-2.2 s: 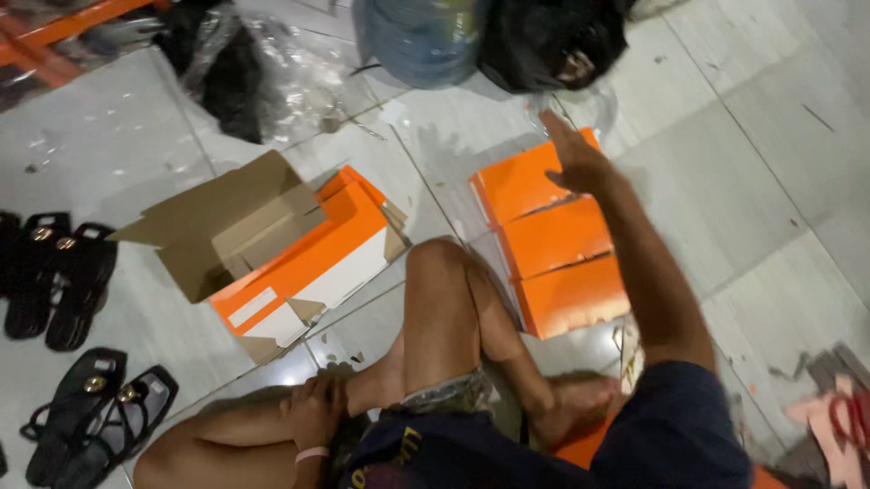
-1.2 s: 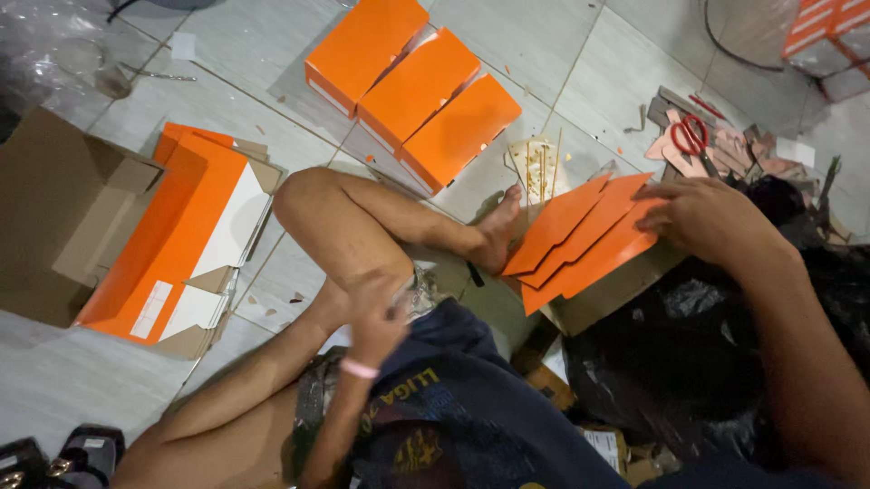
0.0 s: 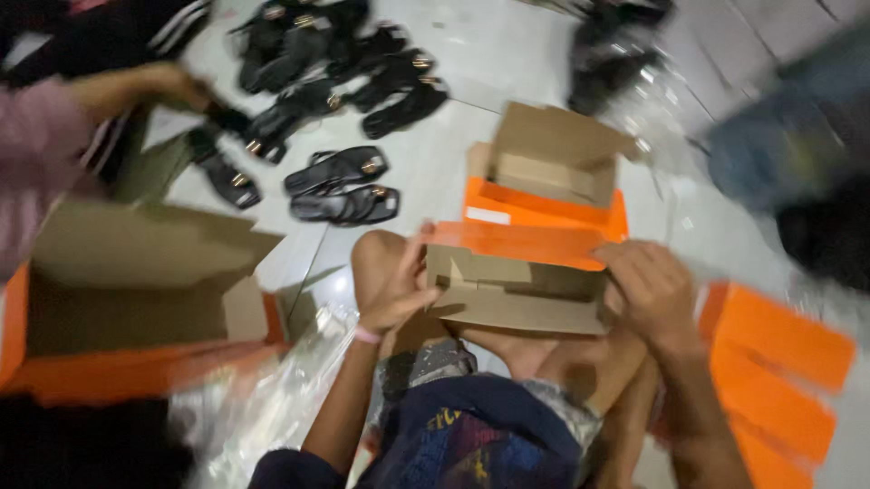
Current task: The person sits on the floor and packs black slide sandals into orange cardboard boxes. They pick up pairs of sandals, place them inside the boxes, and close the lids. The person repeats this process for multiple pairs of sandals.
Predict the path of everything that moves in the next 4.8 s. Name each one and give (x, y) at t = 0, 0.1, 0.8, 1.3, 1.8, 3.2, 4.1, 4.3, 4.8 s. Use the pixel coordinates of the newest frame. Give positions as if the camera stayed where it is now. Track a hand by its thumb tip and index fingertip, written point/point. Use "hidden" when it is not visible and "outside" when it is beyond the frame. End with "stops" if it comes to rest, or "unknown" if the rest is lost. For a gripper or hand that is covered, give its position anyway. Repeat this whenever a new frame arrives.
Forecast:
orange cardboard shoe box: (517, 278) (480, 278) (464, 218) (477, 223) stops
black sandal with gold buckle: (224, 170) (224, 170) (224, 170) (224, 170) (224, 170) (287, 229) (295, 256) (313, 254) (376, 239)
black sandal with gold buckle: (249, 132) (249, 132) (249, 132) (249, 132) (23, 106) (246, 219) (283, 287) (293, 290) (444, 306)
left hand: (435, 289)/(422, 228) (416, 254)/(407, 229) (420, 204)/(406, 193) (295, 276)/(260, 268) (305, 282)/(273, 275) (318, 287)/(312, 260) (341, 312)/(322, 286) (351, 310)/(332, 284) (342, 291)/(350, 270)
right hand: (616, 268)/(600, 250) (562, 251)/(548, 235) (480, 274)/(475, 261) (308, 227)/(294, 207) (198, 207)/(166, 187) (360, 275)/(371, 254) (386, 285)/(396, 231) (389, 290)/(396, 243) (515, 280)/(512, 248)

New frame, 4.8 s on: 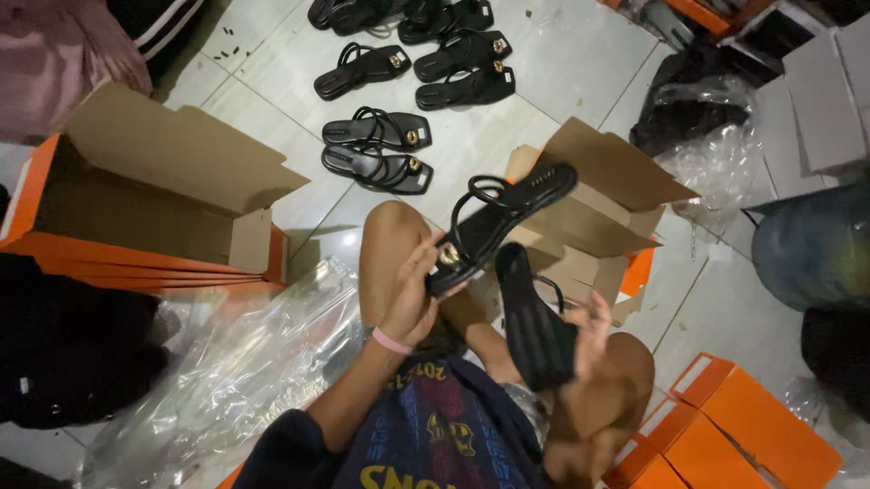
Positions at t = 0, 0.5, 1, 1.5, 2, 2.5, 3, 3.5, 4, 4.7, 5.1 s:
black sandal with gold buckle: (499, 228) (542, 243) (550, 267) stops
black sandal with gold buckle: (534, 319) (630, 367) (652, 402) (644, 387) (648, 338) (629, 335) (597, 326) (531, 348) (534, 312) (483, 299) (477, 311)
left hand: (431, 256)/(445, 241) (465, 242)/(491, 254) (524, 254)/(526, 235) (555, 291)/(589, 258) (559, 338)/(587, 314) (572, 352)/(595, 331) (537, 334)/(560, 296) (473, 358)/(497, 320) (474, 327)/(491, 287) (457, 314)/(459, 317) (450, 322)/(460, 312)
right hand: (589, 322)/(596, 289) (698, 399)/(678, 372) (716, 446)/(705, 418) (673, 430)/(671, 408) (717, 354)/(682, 330) (688, 352)/(660, 341) (667, 349)/(642, 323) (589, 297)/(595, 284) (559, 286)/(558, 281) (503, 315)/(494, 320) (482, 326)/(472, 330)

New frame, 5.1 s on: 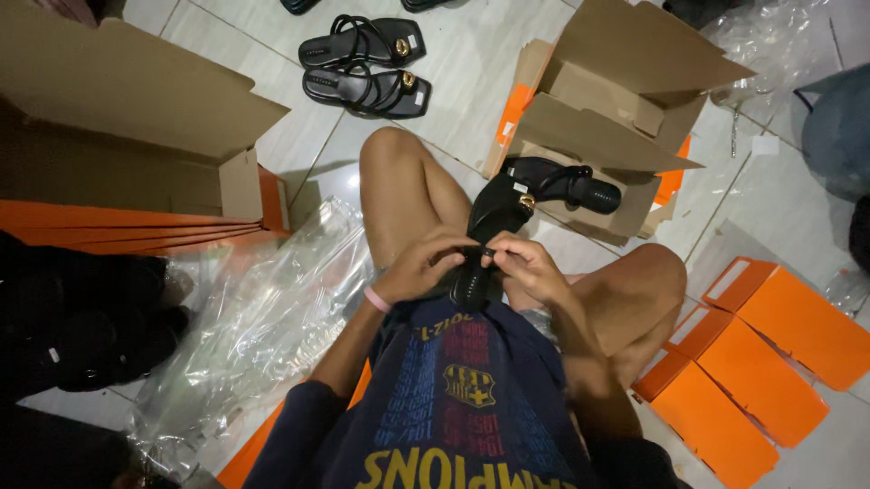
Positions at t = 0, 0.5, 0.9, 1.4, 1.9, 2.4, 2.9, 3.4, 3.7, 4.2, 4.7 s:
black sandal with gold buckle: (563, 185) (563, 185) (563, 185) (563, 185) (563, 185) (563, 185) (563, 185) (566, 176) (567, 167) (577, 155) (536, 182)
black sandal with gold buckle: (489, 242) (454, 280) (464, 273) (455, 276) (474, 279) (492, 280) (496, 292) (487, 296) (491, 296) (476, 302) (476, 302)
left hand: (460, 255)/(470, 243) (456, 288)/(458, 292) (473, 295)/(474, 296) (459, 286)/(457, 285) (474, 296)/(475, 295) (475, 310)/(472, 306) (466, 300)/(465, 296) (474, 327)/(467, 316) (489, 326)/(498, 299) (514, 218)/(539, 194) (530, 212)/(547, 197)
right hand: (496, 255)/(486, 259) (471, 292)/(475, 301) (482, 299)/(482, 306) (495, 313)/(491, 307) (488, 316)/(484, 307) (486, 320)/(483, 304) (487, 325)/(486, 308) (588, 167)/(596, 166) (594, 149)/(599, 163) (606, 204)/(597, 198) (567, 229)/(558, 232)

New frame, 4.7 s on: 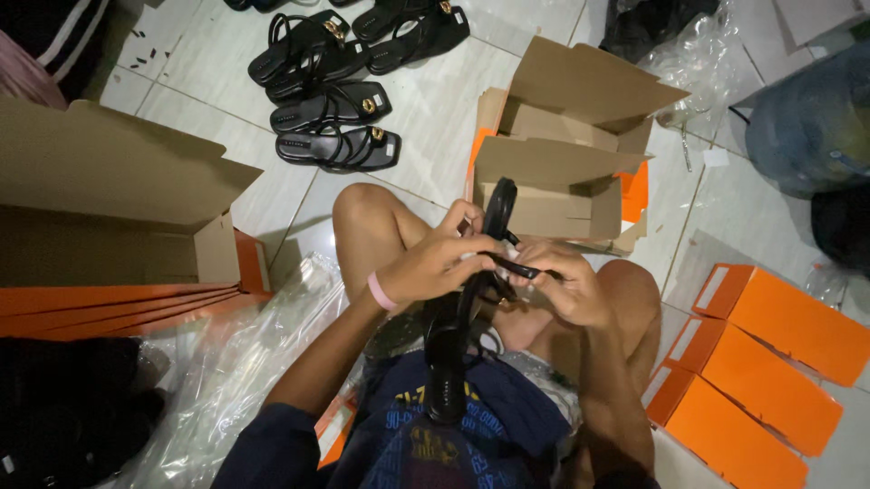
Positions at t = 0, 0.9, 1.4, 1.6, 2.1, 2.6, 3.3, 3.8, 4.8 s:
black sandal with gold buckle: (495, 238) (447, 269) (439, 255) (464, 265) (481, 253) (545, 233) (529, 225) stops
black sandal with gold buckle: (447, 353) (447, 353) (447, 353) (447, 353) (447, 353) (447, 353) (442, 349) (480, 322) (547, 208)
left hand: (491, 266)/(505, 250) (447, 298)/(450, 291) (459, 294)/(453, 285) (434, 286)/(430, 272) (461, 296)/(454, 286) (443, 251)/(455, 221) (439, 355)/(432, 326) (461, 367)/(479, 303) (502, 220)/(515, 199)
right hand: (529, 278)/(522, 281) (521, 331)/(520, 327) (493, 295)/(488, 291) (501, 304)/(498, 300) (490, 294)/(485, 283) (572, 229)/(566, 231) (560, 234)/(587, 211) (564, 227)/(559, 216) (592, 220)/(597, 205)

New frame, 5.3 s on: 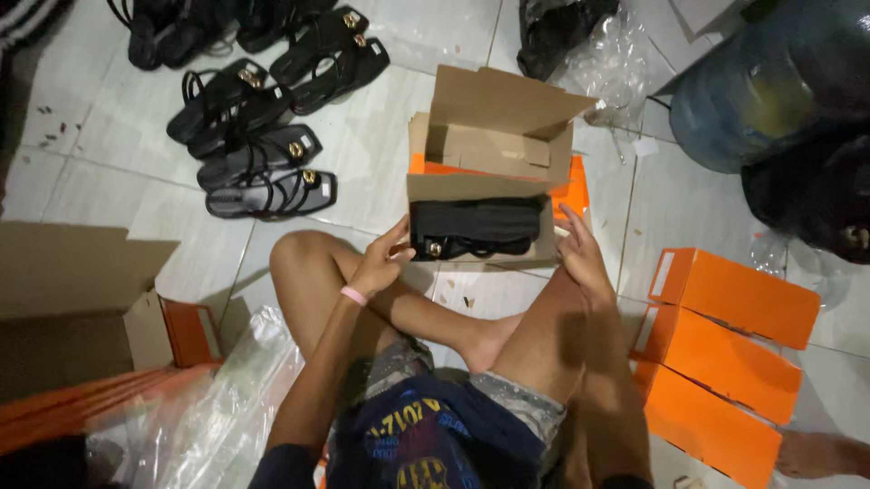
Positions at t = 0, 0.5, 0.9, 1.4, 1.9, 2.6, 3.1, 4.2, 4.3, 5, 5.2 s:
orange cardboard shoe box: (483, 224) (482, 207) (481, 212) (486, 211) (485, 196) (487, 218) (487, 221) (497, 214) (497, 214) (507, 216) (552, 238)
left hand: (413, 251)/(409, 212) (431, 237)/(429, 197) (438, 236)/(428, 197) (442, 236)/(431, 196) (437, 226)/(422, 183) (442, 253)/(458, 241) (469, 264)/(473, 252) (476, 254)/(486, 245) (484, 258)/(490, 250) (477, 255)/(480, 189) (495, 280)/(485, 216)
right hand: (558, 243)/(562, 208) (534, 257)/(541, 209) (516, 246)/(536, 207) (472, 184)/(488, 127) (506, 247)/(484, 219) (526, 264)/(498, 244) (497, 265)/(496, 252) (501, 249)/(498, 237) (499, 250)/(497, 236) (493, 260)/(504, 243) (539, 268)/(575, 264)

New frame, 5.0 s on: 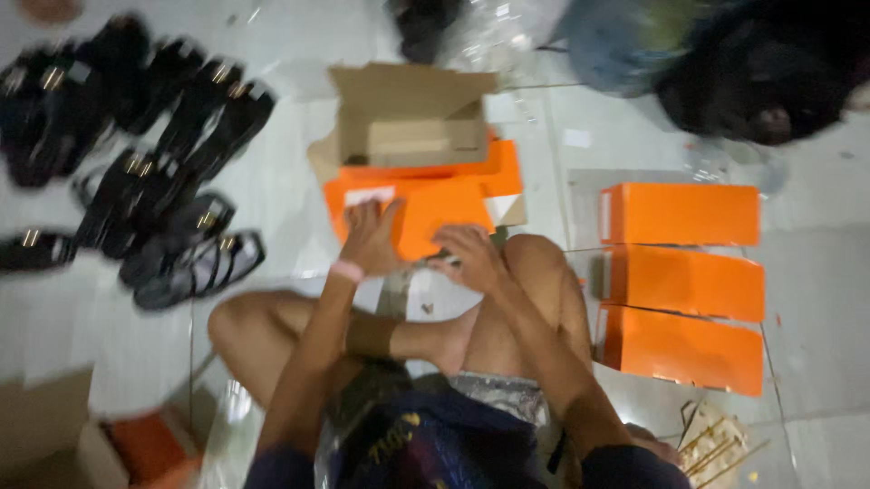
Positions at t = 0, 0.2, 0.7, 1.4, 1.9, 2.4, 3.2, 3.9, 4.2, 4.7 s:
orange cardboard shoe box: (419, 220) (459, 231) (589, 266) (654, 113) (685, 132) (675, 144) (686, 155) (659, 164) stops
left hand: (418, 261)/(398, 197) (438, 281)/(407, 224) (472, 262)/(469, 215) (407, 274)/(396, 229) (405, 277)/(389, 234) (409, 279)/(394, 233) (416, 276)/(399, 232) (417, 286)/(388, 234) (410, 278)/(381, 228) (409, 272)/(396, 229)
right hand: (434, 262)/(438, 243) (478, 257)/(512, 242) (576, 297)/(589, 280) (650, 116)/(664, 131) (590, 161)/(637, 121) (638, 139)/(667, 108) (638, 142)/(656, 130) (698, 219)/(721, 219) (734, 257)/(763, 273) (771, 304)/(807, 330)

